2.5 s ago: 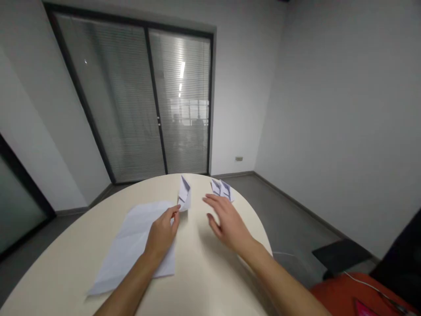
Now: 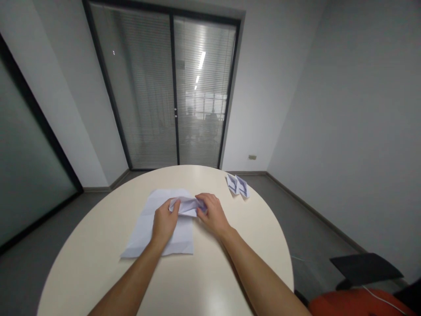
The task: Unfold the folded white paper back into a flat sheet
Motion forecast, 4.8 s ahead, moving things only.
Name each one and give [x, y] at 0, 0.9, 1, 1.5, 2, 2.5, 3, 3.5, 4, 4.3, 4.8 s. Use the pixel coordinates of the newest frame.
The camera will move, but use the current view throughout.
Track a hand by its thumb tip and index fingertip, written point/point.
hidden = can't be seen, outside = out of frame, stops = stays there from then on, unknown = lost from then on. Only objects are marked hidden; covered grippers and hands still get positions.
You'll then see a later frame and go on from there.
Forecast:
creased white origami paper: [187, 206] [189, 202] [189, 202] [183, 194] [181, 202] [178, 211] [181, 210] [158, 201] [149, 200] [170, 223] [173, 221]
left hand: [180, 200]/[182, 201] [174, 205]/[176, 206] [173, 204]/[176, 206] [166, 202]/[165, 199] [165, 196]/[171, 190] [163, 194]/[170, 190] [151, 188]/[160, 187] [139, 191]/[123, 181] [136, 185]/[116, 172] [154, 207]/[154, 192] [154, 209]/[155, 197]
right hand: [199, 209]/[195, 198] [209, 200]/[205, 191] [209, 200]/[205, 194] [213, 191]/[213, 195] [205, 198]/[210, 200] [203, 199]/[200, 201] [204, 197]/[203, 192] [202, 198]/[200, 192] [187, 231]/[184, 213] [196, 229]/[190, 212] [197, 218]/[194, 204]

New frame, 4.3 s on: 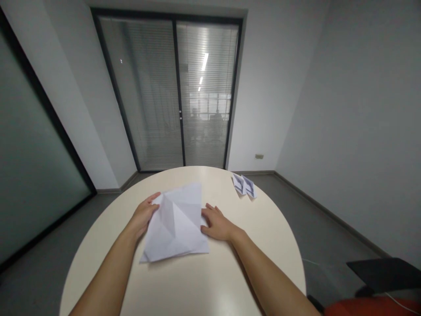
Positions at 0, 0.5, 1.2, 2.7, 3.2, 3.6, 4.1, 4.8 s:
flat white paper sheet: [172, 256] [172, 256] [183, 252] hidden hidden hidden hidden hidden
creased white origami paper: [176, 223] [179, 221] [183, 219] [191, 238] stops
creased white origami paper: [238, 184] [238, 184] [239, 184] [191, 201] [198, 207] [201, 208] [192, 214] [194, 215]
left hand: [161, 208]/[161, 193] [162, 209]/[162, 198] [186, 227]/[185, 210] [177, 201]/[181, 199] [188, 209]/[189, 200] [203, 221]/[196, 196] [181, 203]/[185, 201] [188, 207]/[192, 206]
right hand: [202, 230]/[196, 212] [203, 218]/[200, 204] [236, 198]/[239, 188] [214, 192]/[215, 196] [212, 197]/[220, 195] [214, 197]/[218, 194] [210, 205]/[212, 189] [209, 204]/[201, 199]

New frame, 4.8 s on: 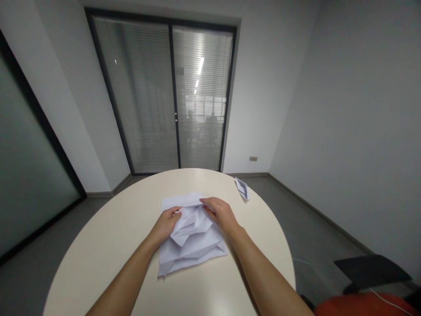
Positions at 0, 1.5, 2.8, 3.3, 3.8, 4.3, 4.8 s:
creased white origami paper: [191, 220] [196, 219] [193, 205] [198, 202] [194, 206] [196, 204] [190, 205]
left hand: [185, 212]/[188, 211] [182, 207]/[183, 209] [171, 202]/[168, 199] [182, 213]/[181, 208] [171, 204]/[174, 200] [177, 200]/[180, 202] [170, 198]/[173, 203]
right hand: [205, 208]/[198, 203] [211, 197]/[217, 198] [213, 195]/[209, 192] unknown

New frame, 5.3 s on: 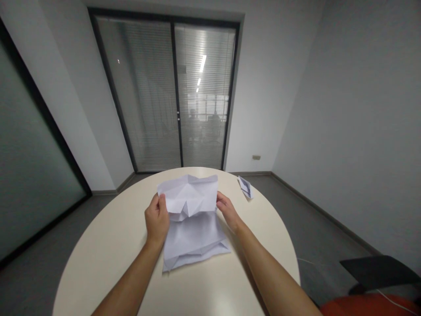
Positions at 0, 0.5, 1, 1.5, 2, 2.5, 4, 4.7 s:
creased white origami paper: [189, 197] [206, 202] [211, 191] [207, 194] [202, 217] [192, 227] [198, 234] [198, 234]
creased white origami paper: [245, 188] [245, 188] [245, 188] [245, 188] [245, 188] [245, 188] [189, 202] [191, 208]
left hand: [165, 196]/[169, 201] [197, 219]/[180, 188] [181, 207]/[187, 199] [184, 204]/[182, 201] [183, 223]/[187, 220] [175, 210]/[172, 204] [181, 202]/[169, 190] [170, 198]/[177, 204]
right hand: [217, 202]/[206, 193] [221, 190]/[216, 191] [226, 188]/[222, 186] [234, 186]/[234, 181] [224, 194]/[228, 186] [215, 199]/[221, 186] [209, 205]/[205, 200] [209, 204]/[209, 204]

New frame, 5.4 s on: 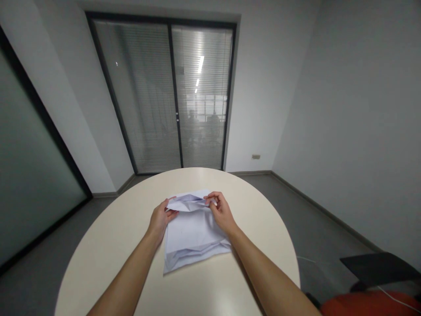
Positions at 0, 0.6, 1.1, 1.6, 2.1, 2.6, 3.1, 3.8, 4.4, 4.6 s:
creased white origami paper: [188, 204] [191, 207] [191, 208] [192, 211] [192, 211] [194, 213] [197, 210] [196, 206] stops
left hand: [169, 200]/[176, 198] [179, 201]/[181, 203] [180, 203]/[181, 202] [179, 201]/[179, 203] [179, 201]/[179, 204] [182, 204]/[180, 201] [189, 212]/[182, 193] [181, 206]/[181, 195] [177, 201]/[178, 198] [176, 202]/[176, 201]
right hand: [210, 201]/[209, 198] [213, 207]/[208, 205] [214, 201]/[212, 205] [213, 206]/[206, 198] [210, 204]/[206, 202] [212, 198]/[209, 198] [218, 192]/[219, 193] [221, 197]/[218, 196] [211, 199]/[210, 200] [216, 196]/[214, 198]

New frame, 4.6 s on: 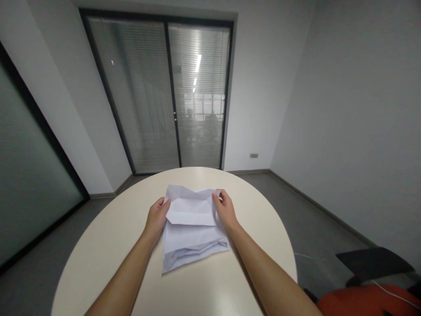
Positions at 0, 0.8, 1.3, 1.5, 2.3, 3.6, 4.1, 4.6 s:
creased white origami paper: [191, 206] [189, 220] [187, 218] [184, 216] [185, 213] [190, 219] [193, 220] [186, 199]
right hand: [214, 194]/[213, 196] [207, 202]/[207, 200] [206, 202]/[207, 201] [203, 207]/[204, 202] [203, 204]/[206, 203] [206, 214]/[205, 210] [192, 265]/[179, 250] [208, 205]/[198, 201]

